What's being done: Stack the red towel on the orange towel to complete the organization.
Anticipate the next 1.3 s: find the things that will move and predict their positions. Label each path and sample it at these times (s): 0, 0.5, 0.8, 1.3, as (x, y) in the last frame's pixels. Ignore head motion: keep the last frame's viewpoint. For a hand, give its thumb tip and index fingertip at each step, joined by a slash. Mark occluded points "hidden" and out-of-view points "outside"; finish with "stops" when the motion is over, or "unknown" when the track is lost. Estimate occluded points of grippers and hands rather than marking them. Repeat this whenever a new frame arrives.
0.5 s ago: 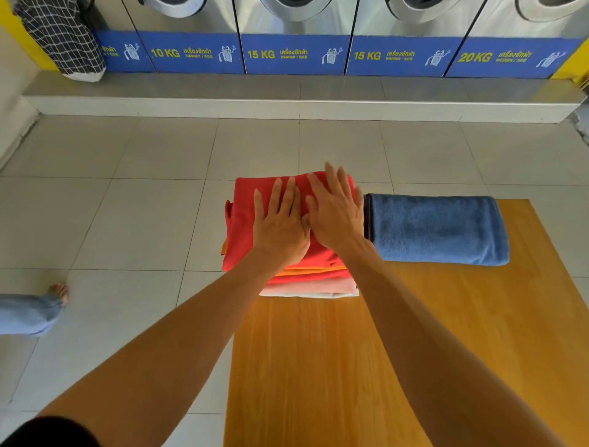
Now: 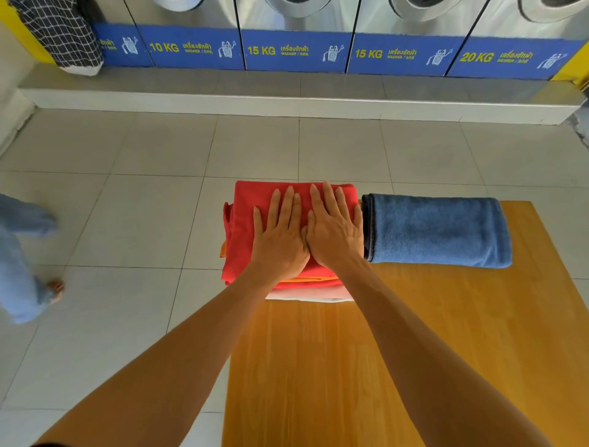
left hand: (313, 233)/(297, 194) (233, 222)/(216, 217) (236, 221)/(232, 248) (204, 258)/(205, 251)
right hand: (313, 212)/(317, 184) (324, 214)/(342, 189) (351, 229)/(370, 243) (391, 275)/(385, 287)

